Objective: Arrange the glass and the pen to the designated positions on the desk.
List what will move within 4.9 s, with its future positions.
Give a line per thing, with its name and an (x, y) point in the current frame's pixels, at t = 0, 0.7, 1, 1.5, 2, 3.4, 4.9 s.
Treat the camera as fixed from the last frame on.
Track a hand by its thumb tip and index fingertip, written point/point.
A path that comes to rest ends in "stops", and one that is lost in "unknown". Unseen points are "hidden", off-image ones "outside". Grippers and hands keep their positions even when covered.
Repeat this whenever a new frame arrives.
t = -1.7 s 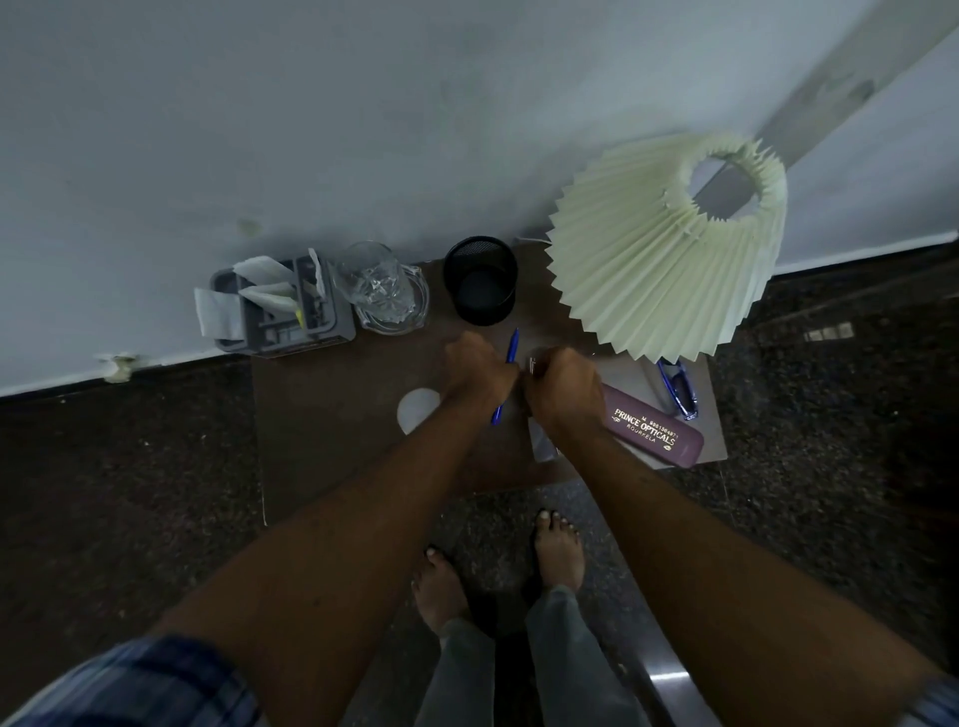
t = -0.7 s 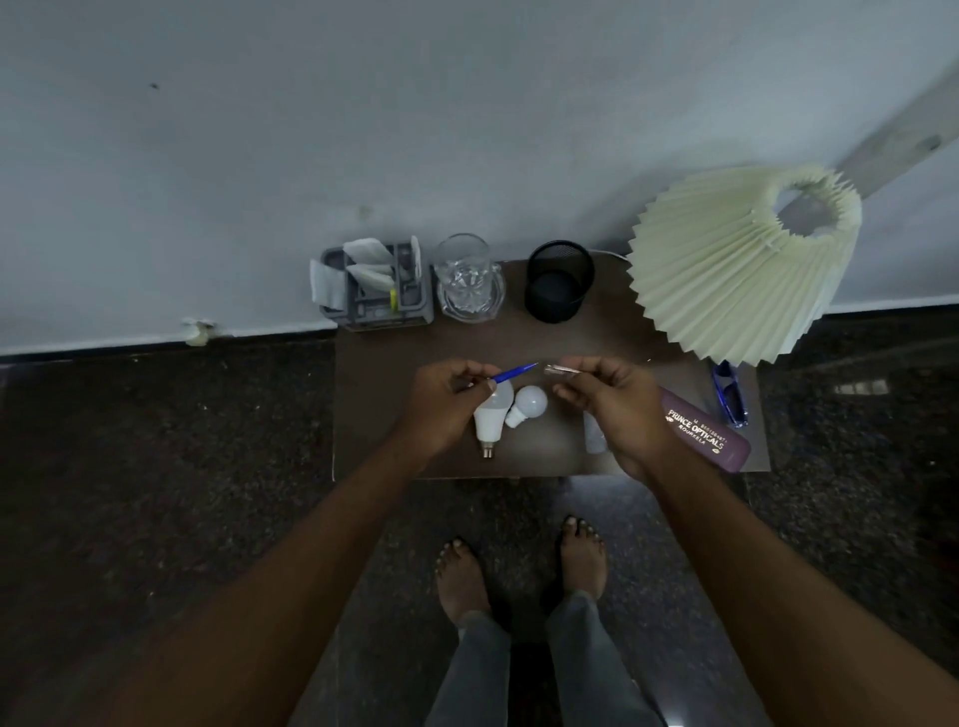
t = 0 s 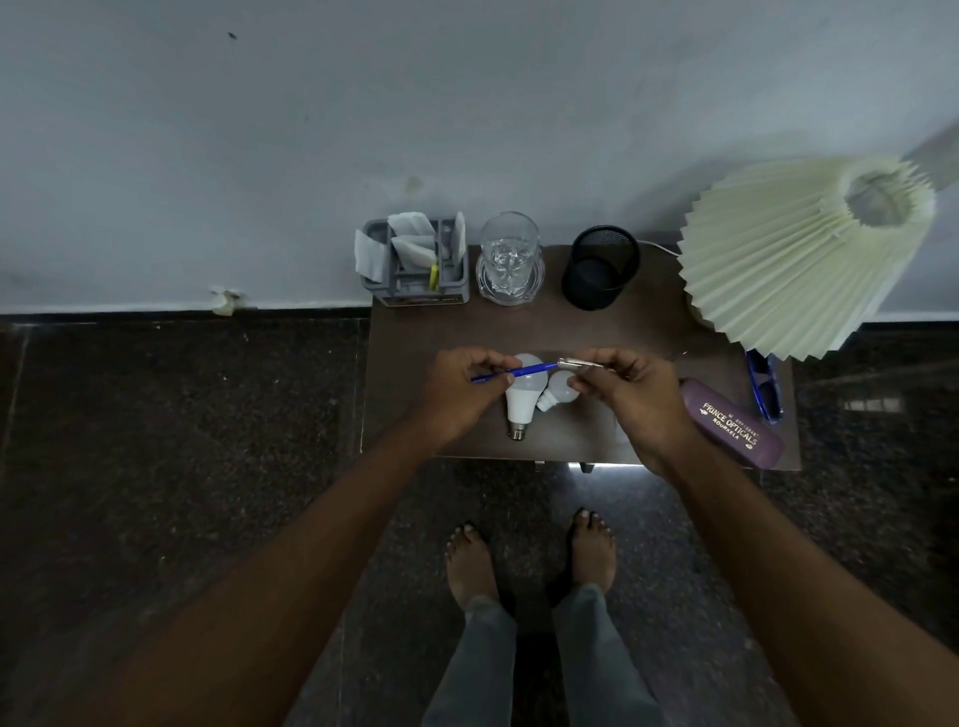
blue pen: (514, 372) (537, 365) (543, 363) (574, 328) (629, 238) (598, 249) (597, 249)
clear pen cap: (578, 363) (583, 357) (590, 353) (611, 306) (667, 189) (603, 217) (604, 218)
left hand: (505, 379)/(513, 364) (529, 373)/(533, 359) (535, 369)/(534, 357) (559, 346)/(561, 329) (621, 244)/(623, 234) (585, 263)/(594, 250) (572, 449)/(580, 447)
right hand: (579, 377)/(574, 362) (578, 366)/(583, 349) (581, 360)/(591, 351) (608, 319)/(617, 301) (666, 201)/(680, 171) (597, 247)/(610, 226) (613, 439)/(608, 439)

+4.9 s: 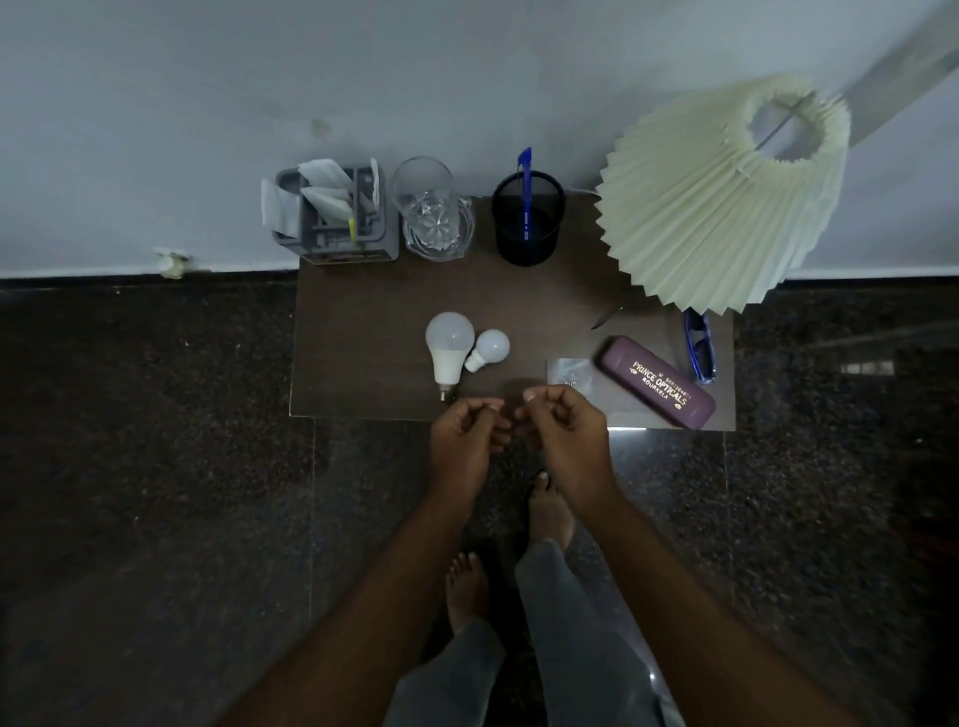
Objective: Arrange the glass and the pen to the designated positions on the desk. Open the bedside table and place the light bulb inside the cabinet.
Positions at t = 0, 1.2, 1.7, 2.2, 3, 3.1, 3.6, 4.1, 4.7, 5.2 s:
dark wooden cabinet door: hidden (406, 425) (408, 473) (391, 513) (332, 539) (330, 541) (331, 575) (311, 550) stops
dark wooden cabinet door: hidden (607, 429) (609, 463) (615, 512) (675, 533) (676, 531) (676, 573) (681, 539) stops
left hand: (491, 411)/(501, 408) (474, 418)/(486, 429) (476, 469)/(477, 488) (452, 538)/(445, 537) (318, 603)/(288, 586) (320, 604)/(291, 587) (323, 608)/(296, 590) (396, 510)/(394, 510) (431, 350)/(396, 320) (443, 340)/(425, 317)
right hand: (530, 399)/(526, 400) (523, 427)/(517, 442) (528, 479)/(519, 482) (547, 552)/(559, 553) (680, 630)/(706, 591) (678, 631)/(707, 593) (655, 605)/(679, 593) (506, 519)/(516, 519) (429, 413)/(455, 408) (439, 412)/(453, 404)

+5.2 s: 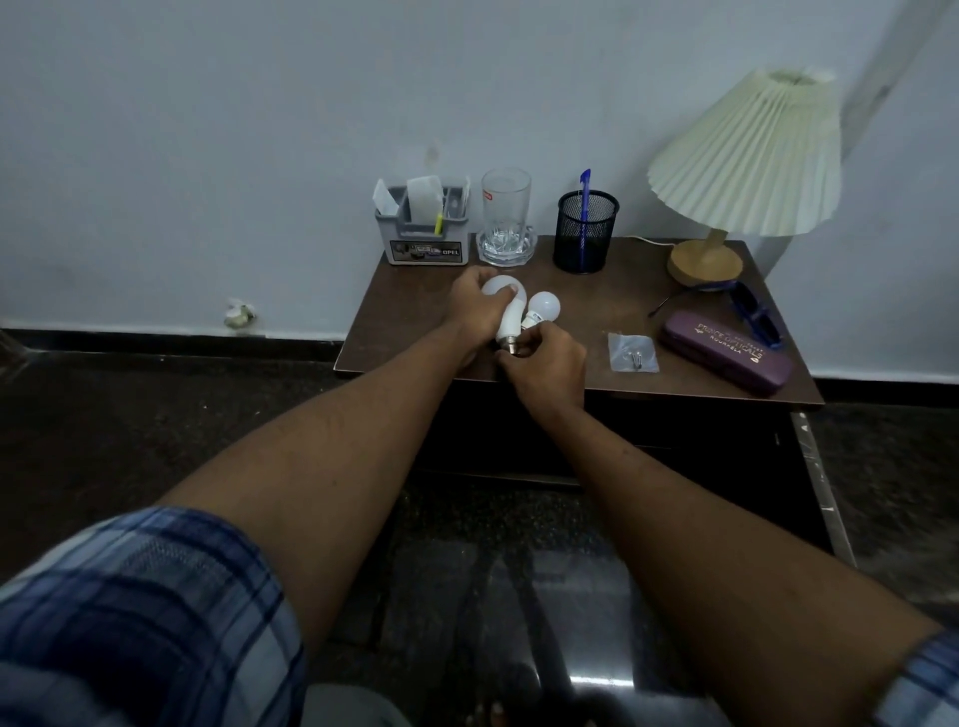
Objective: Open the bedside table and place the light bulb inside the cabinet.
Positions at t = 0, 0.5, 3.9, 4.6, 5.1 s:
large white light bulb: (508, 310) (488, 331) hidden hidden hidden
left hand: (512, 289)/(495, 278) (480, 311)/(464, 296) (473, 371)/(485, 369) (526, 304)/(510, 283) (536, 304)/(528, 288)
right hand: (502, 353)/(517, 347) (507, 373)/(518, 368) (507, 371)/(522, 367) (524, 314)/(554, 307) (531, 319)/(548, 311)

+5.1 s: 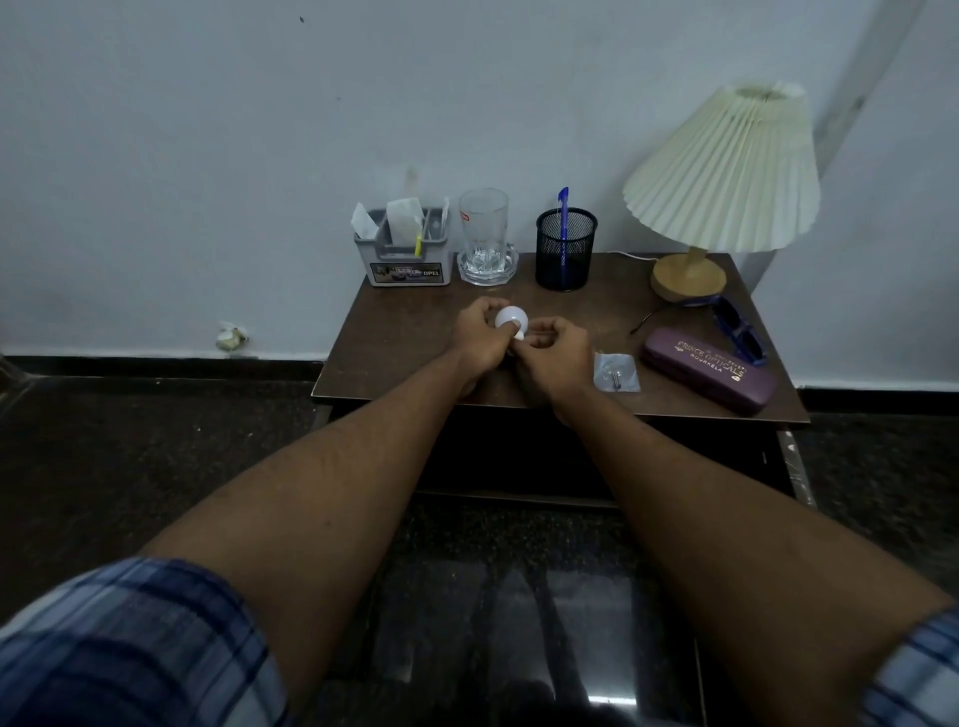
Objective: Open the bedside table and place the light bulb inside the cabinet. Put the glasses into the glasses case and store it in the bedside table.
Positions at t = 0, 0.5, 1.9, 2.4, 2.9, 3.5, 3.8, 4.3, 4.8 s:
small white light bulb: (512, 322) (522, 325) (488, 428) hidden hidden hidden hidden hidden hidden
left hand: (514, 325)/(507, 309) (510, 311)/(499, 312) (470, 429)/(463, 431) unknown
right hand: (508, 341)/(525, 333) (534, 350)/(539, 333) (498, 435)/(513, 431) unknown

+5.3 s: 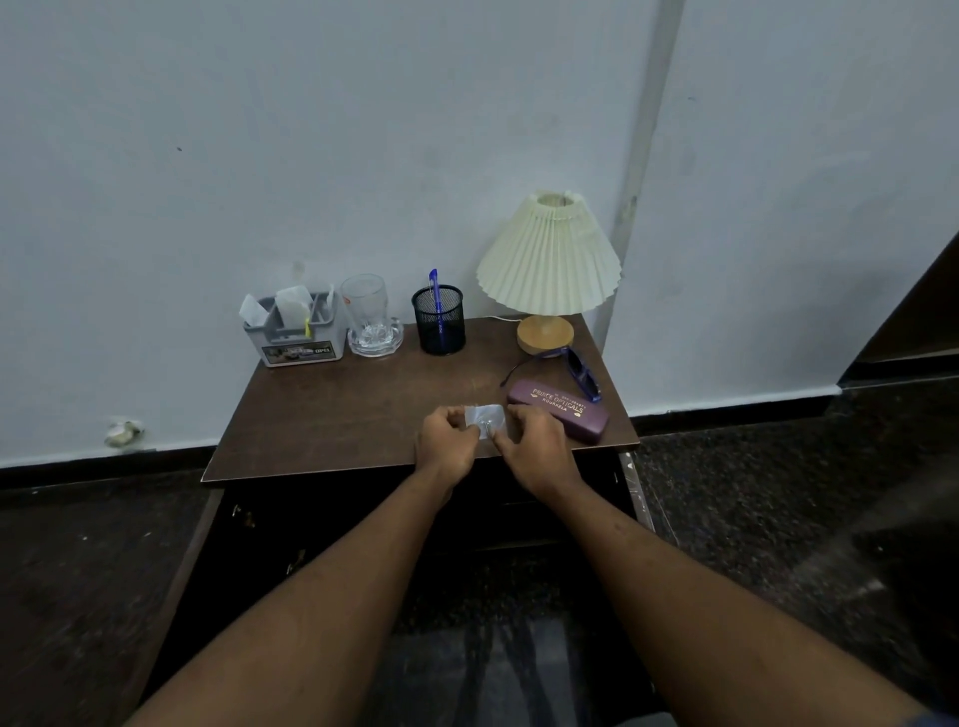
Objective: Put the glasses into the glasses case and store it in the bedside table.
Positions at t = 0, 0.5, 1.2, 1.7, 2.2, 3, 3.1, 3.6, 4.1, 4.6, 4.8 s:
clear square adhesive hook: (485, 421) (486, 421) (475, 431) (458, 449) (438, 521) (449, 511) (451, 506) hidden hidden hidden hidden
left hand: (471, 428)/(466, 414) (469, 418)/(473, 425) (456, 433)/(454, 427) (444, 460)/(441, 454) (416, 519)/(419, 517) (428, 519)/(432, 512) (430, 512)/(432, 507) (423, 486)/(406, 489) (438, 482)/(433, 482) (441, 490)/(434, 490) (445, 494)/(441, 492)
right hand: (494, 428)/(500, 412) (498, 436)/(499, 438) (496, 429)/(494, 440) (479, 443)/(474, 448) (458, 530)/(451, 531) (465, 522)/(466, 517) (466, 515)/(466, 510) (498, 468)/(502, 476) (475, 471)/(476, 478) (468, 477)/(478, 476) (454, 489)/(466, 486)

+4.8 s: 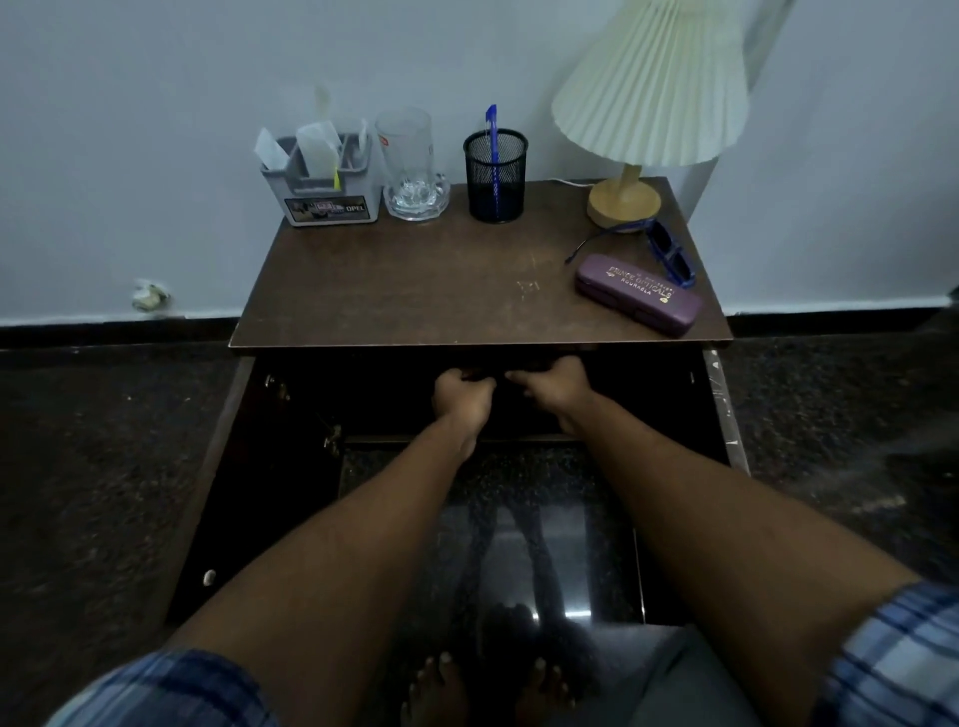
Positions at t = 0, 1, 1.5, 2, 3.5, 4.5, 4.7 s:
blue sunglasses: (670, 252) (670, 252) (673, 246) (671, 232) (521, 228) (474, 253) (455, 279)
left hand: (493, 380)/(487, 377) (578, 270)/(583, 269) (583, 245)/(589, 239) (570, 239)/(578, 234) (505, 227)/(507, 211) (407, 248)/(409, 250) (397, 282)/(399, 282)
right hand: (503, 376)/(516, 374) (667, 269)/(674, 270) (672, 267)/(700, 263) (682, 259)/(693, 267) (537, 170)/(543, 193) (519, 252)/(513, 252) (497, 277)/(490, 273)

